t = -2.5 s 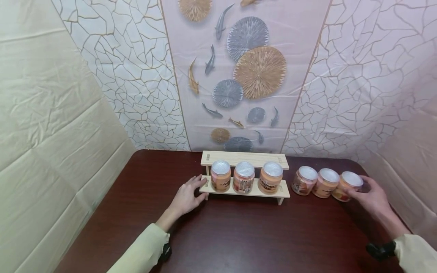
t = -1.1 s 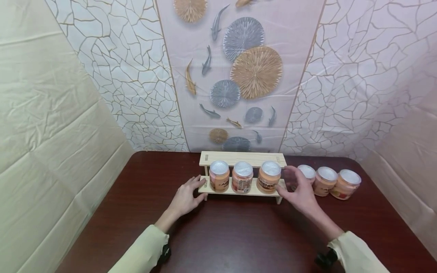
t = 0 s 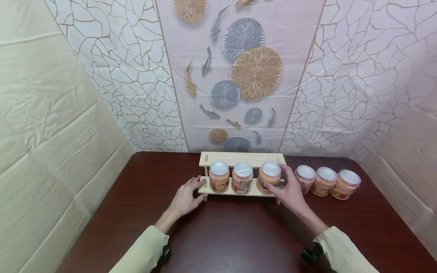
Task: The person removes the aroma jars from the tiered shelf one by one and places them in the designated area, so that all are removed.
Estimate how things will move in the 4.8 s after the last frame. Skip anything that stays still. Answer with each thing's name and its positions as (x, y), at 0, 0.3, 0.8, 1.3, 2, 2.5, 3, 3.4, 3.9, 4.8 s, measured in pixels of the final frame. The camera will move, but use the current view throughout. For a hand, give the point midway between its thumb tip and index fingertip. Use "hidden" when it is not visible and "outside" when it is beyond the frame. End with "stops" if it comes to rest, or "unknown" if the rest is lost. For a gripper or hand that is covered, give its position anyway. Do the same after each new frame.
orange aroma jar with white lid: (268, 177) (269, 176) (272, 176) (280, 179) (291, 181) (300, 187) (305, 190) (306, 194) stops
right hand: (275, 175) (274, 175) (278, 174) (286, 174) (298, 178) (308, 182) (312, 186) (313, 189) (314, 192) (314, 193)

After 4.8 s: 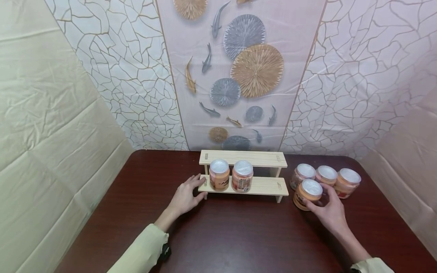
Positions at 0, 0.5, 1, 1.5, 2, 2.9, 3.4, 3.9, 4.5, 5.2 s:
right hand: (314, 192) (316, 189) (292, 182) (263, 179) (254, 176) (248, 175) (248, 174) (248, 173) (248, 173) (252, 173)

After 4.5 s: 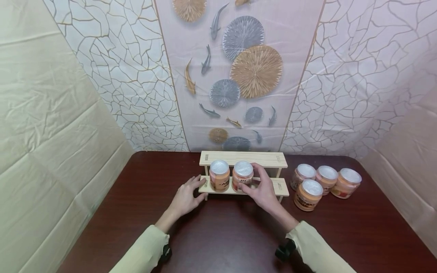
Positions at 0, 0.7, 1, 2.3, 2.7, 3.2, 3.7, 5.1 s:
orange aroma jar with white lid: (242, 176) (246, 177) (250, 175) (282, 169) (295, 167) (309, 167) (323, 167) (346, 180)
right hand: (248, 174) (252, 174) (256, 173) (289, 168) (302, 165) (318, 165) (329, 165) (352, 178)

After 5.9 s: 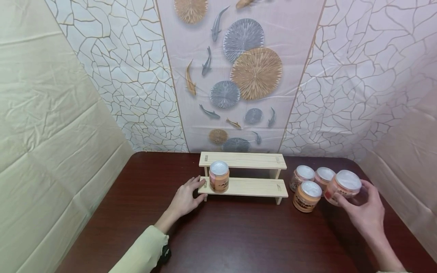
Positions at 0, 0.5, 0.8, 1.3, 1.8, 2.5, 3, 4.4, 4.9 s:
orange aroma jar with white lid: (343, 188) (340, 193) (337, 195) (333, 197) (331, 198) stops
right hand: (349, 187) (347, 191) (344, 193) (340, 195) (338, 196) (338, 197) (327, 182) (235, 177) (228, 175)

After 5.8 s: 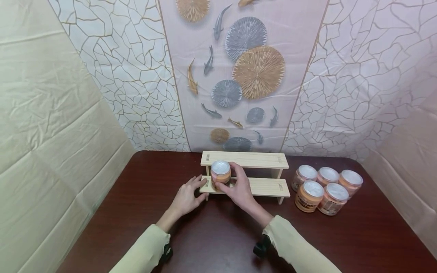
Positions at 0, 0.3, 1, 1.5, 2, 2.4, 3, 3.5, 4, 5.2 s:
orange aroma jar with white lid: (221, 175) (221, 176) (222, 176) (227, 175) (235, 174) (243, 172) (258, 169) (273, 166) (286, 165) (320, 165)
right hand: (225, 172) (225, 172) (226, 173) (232, 173) (240, 171) (248, 169) (265, 165) (279, 163) (293, 161) (328, 162)

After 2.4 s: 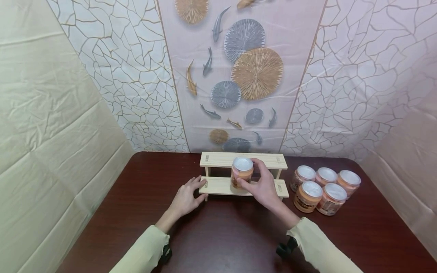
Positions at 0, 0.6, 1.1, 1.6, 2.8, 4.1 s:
orange aroma jar with white lid: (242, 173) (257, 169) (271, 166) (285, 165) (318, 166) (353, 172)
right hand: (247, 169) (263, 166) (278, 163) (291, 161) (326, 163) (358, 169)

